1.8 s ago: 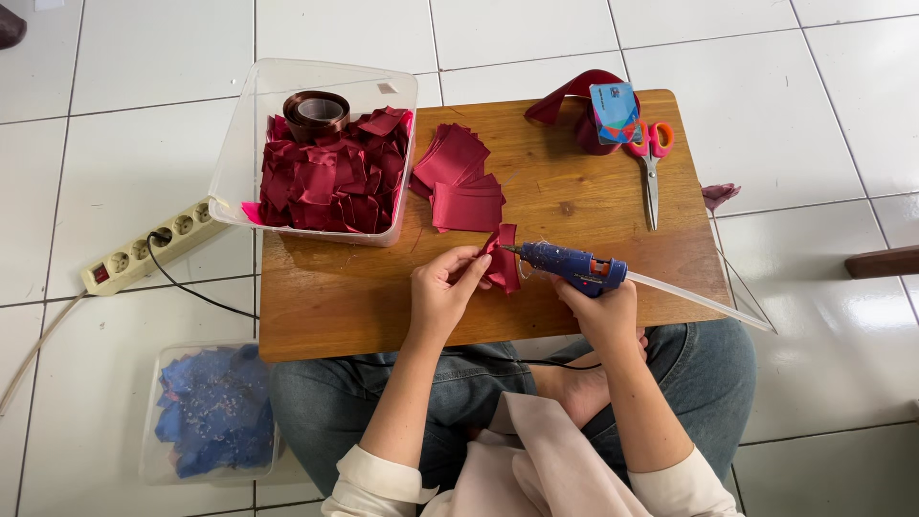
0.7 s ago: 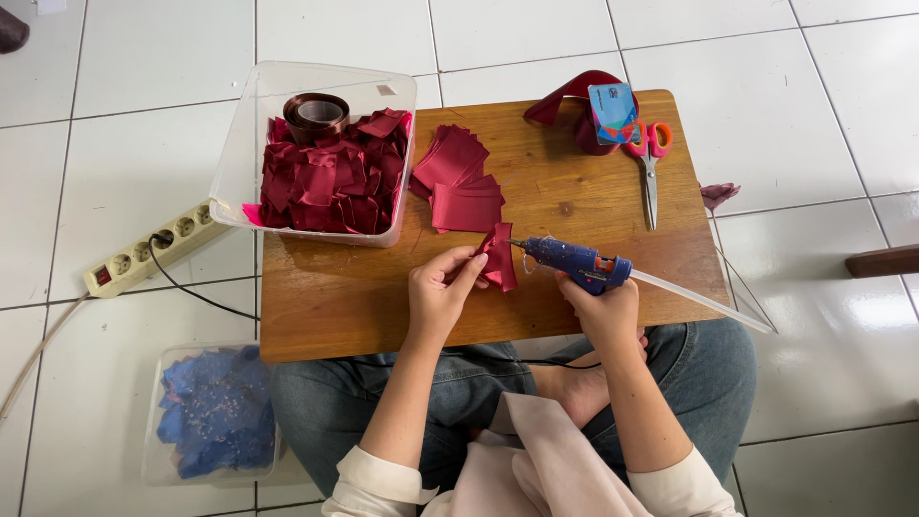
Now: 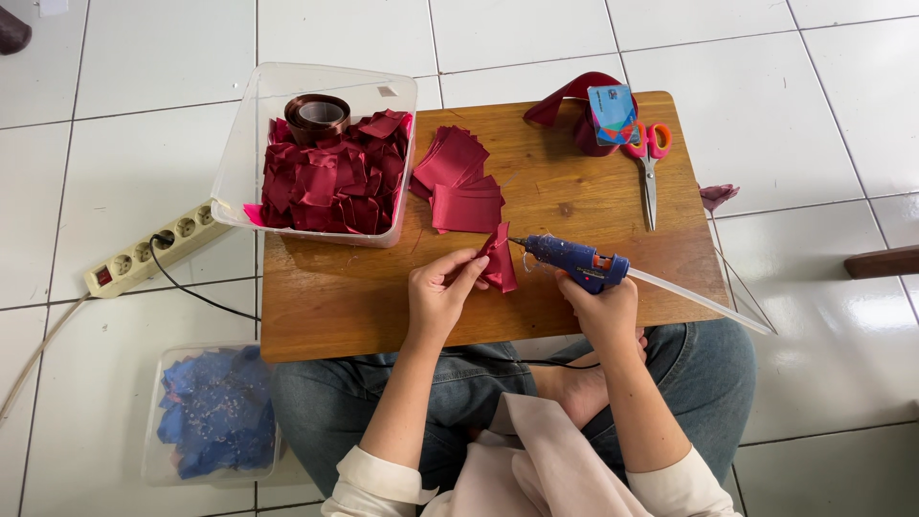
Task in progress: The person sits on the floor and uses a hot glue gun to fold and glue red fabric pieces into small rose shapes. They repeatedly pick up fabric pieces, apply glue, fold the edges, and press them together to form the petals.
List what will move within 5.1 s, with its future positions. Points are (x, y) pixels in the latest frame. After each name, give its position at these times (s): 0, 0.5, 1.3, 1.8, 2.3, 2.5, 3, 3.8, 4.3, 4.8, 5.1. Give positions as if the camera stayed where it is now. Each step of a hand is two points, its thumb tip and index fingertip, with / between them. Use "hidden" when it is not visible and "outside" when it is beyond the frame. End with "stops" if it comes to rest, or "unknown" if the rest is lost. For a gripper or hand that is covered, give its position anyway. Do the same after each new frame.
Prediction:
blue hot glue gun: (577, 261) (568, 271) (568, 271) (568, 268) (592, 239) (597, 225) (604, 230) stops
red satin fabric piece: (497, 257) (482, 245) (481, 246) (483, 249) (482, 250) (483, 250) (483, 249) (506, 248) (511, 253) stops
left hand: (486, 258)/(488, 254) (467, 249)/(469, 244) (465, 248)/(466, 243) (465, 251)/(467, 243) (464, 251)/(466, 245) (467, 252)/(466, 247) (467, 256)/(466, 248) (497, 286)/(492, 267) (508, 285)/(523, 282) (522, 295)/(514, 285) (522, 293)/(514, 287)
right hand: (560, 276)/(570, 302) (556, 284)/(570, 307) (556, 283)/(577, 307) (560, 282)/(579, 308) (566, 252)/(600, 256) (575, 234)/(608, 242) (587, 275)/(623, 278) (529, 276)/(556, 244) (535, 280)/(556, 253) (530, 291)/(537, 283) (526, 287)/(536, 283)

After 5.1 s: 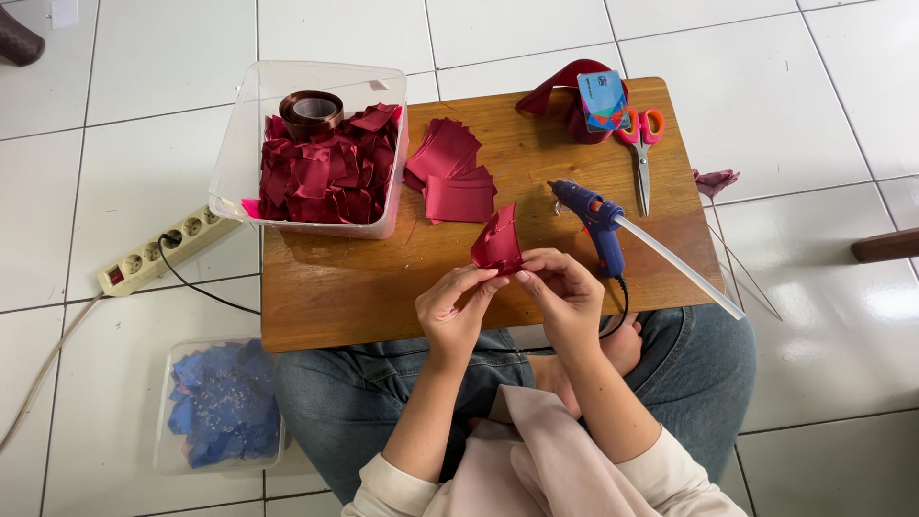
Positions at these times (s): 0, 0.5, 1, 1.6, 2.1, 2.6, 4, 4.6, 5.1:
red satin fabric piece: (498, 241) (500, 235) (506, 238) (509, 241) (498, 236) (514, 290) (530, 255) (524, 259) (521, 263)
left hand: (508, 275)/(500, 269) (503, 265)/(490, 263) (508, 266)/(479, 258) (508, 266)/(470, 257) (484, 258)/(444, 229) (489, 280)/(446, 218) (522, 287)/(518, 286) (519, 289)/(499, 275) (513, 283)/(479, 261)
right hand: (514, 270)/(523, 267) (513, 260)/(528, 264) (510, 263)/(538, 248) (512, 264)/(543, 234) (540, 264)/(545, 229) (600, 252)/(519, 274) (520, 289)/(528, 278) (521, 284)/(534, 283) (524, 281)/(547, 287)

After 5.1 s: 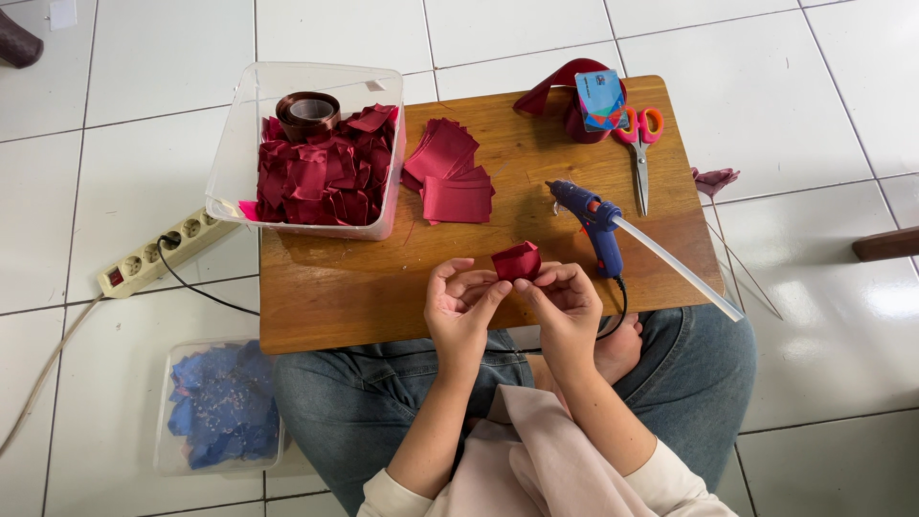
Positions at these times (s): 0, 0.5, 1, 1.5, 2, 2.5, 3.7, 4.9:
red satin fabric piece: (517, 263) (519, 261) (515, 261) (503, 268) (503, 267) (499, 269) hidden hidden
left hand: (509, 283)/(475, 262) (519, 288)/(475, 262) (524, 298)/(484, 263) (497, 266)/(488, 246) (486, 263)/(486, 266) (483, 264)/(485, 268) (463, 215)/(469, 197) (472, 226)/(467, 221)
right hand: (520, 281)/(543, 287) (522, 276)/(553, 280) (520, 275)/(552, 282) (509, 286)/(534, 275) (522, 270)/(536, 259) (514, 275)/(516, 275) (522, 279)/(517, 283) (610, 254)/(642, 228)

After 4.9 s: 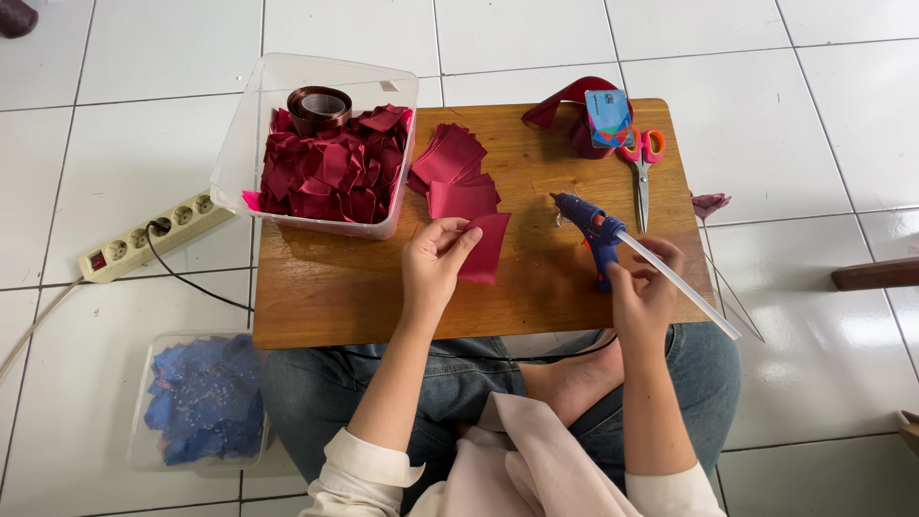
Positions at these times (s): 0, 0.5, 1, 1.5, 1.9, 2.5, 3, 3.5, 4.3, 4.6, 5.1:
blue hot glue gun: (595, 227) (592, 223) (591, 250) (585, 251) (583, 250) (580, 250) (573, 270) (570, 275) (578, 249) (581, 231) (588, 233)
left hand: (481, 232)/(475, 226) (484, 237)/(482, 234) (480, 237)/(479, 233) (480, 240)/(479, 234) (481, 241)/(480, 235) (478, 237)/(479, 235) (457, 228)/(457, 230) (452, 229)/(454, 229) (452, 227)/(454, 229) (458, 231)/(460, 232) (469, 237)/(471, 236)
right hand: (614, 268)/(645, 245) (574, 249)/(590, 247) (566, 257)/(590, 275) (565, 260)/(591, 287) (566, 262)/(592, 288) (571, 261)/(596, 289) (555, 280)/(581, 304) (558, 286)/(584, 308) (557, 260)/(585, 268) (561, 244)/(591, 250) (538, 289)/(543, 276)

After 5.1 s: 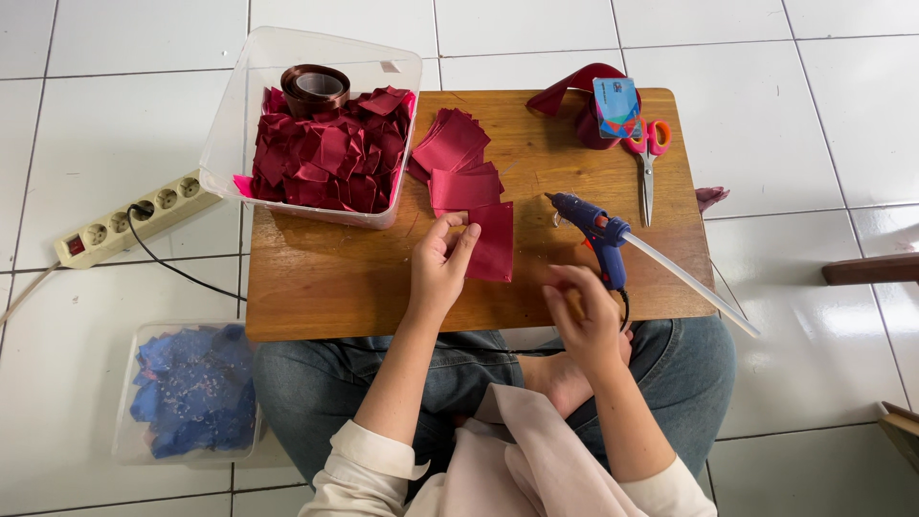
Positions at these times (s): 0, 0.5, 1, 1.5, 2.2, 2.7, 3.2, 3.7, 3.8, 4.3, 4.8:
red satin fabric piece: (490, 241) (501, 237) (519, 222) (520, 219) (518, 217) (518, 215) (521, 222) (499, 241) (497, 243) (503, 255) (505, 264)
left hand: (475, 228)/(476, 227) (479, 233)/(479, 222) (501, 250)/(500, 242) (507, 258)/(502, 238) (504, 255)/(502, 239) (507, 250)/(506, 236) (504, 248)/(506, 240) (500, 239)/(495, 228) (498, 237)/(497, 232) (505, 243)/(504, 238) (499, 245)/(502, 245)
right hand: (546, 284)/(552, 270) (519, 263)/(516, 258) (528, 253)/(528, 248) (522, 246)/(527, 243) (509, 241)/(517, 242) (513, 245)/(515, 234) (514, 246)/(514, 248) (504, 260)/(509, 266) (502, 262)/(505, 268) (525, 244)/(520, 233) (519, 247)/(524, 239)

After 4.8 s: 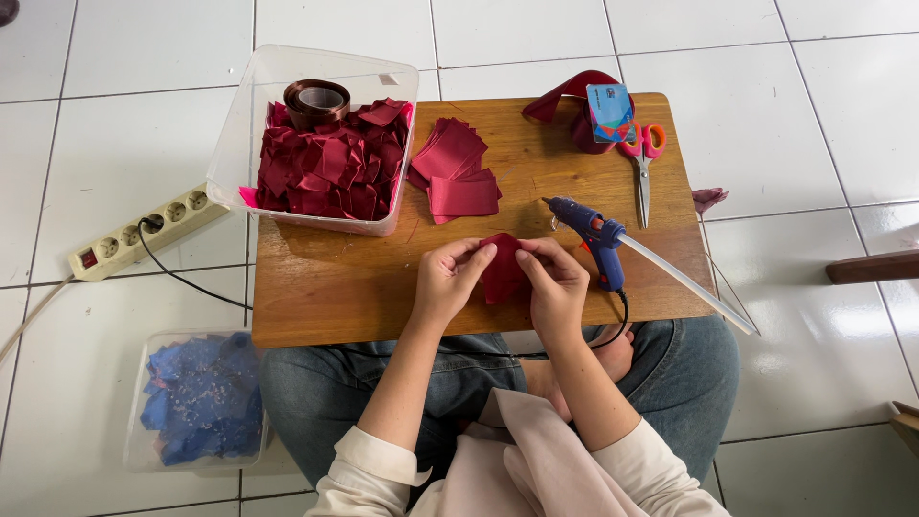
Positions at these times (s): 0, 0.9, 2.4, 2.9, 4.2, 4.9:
red satin fabric piece: (501, 267) (486, 277) (491, 281) (490, 282) (513, 244) (513, 241)
left hand: (495, 248)/(498, 249) (485, 244)/(488, 249) (498, 249)/(499, 254) (500, 249)/(501, 253) (497, 249)/(469, 209) (498, 254)/(463, 200)
right hand: (515, 250)/(519, 242) (509, 260)/(493, 254) (497, 262)/(498, 271) (495, 262)/(496, 273) (528, 246)/(532, 246) (529, 248)/(536, 236)

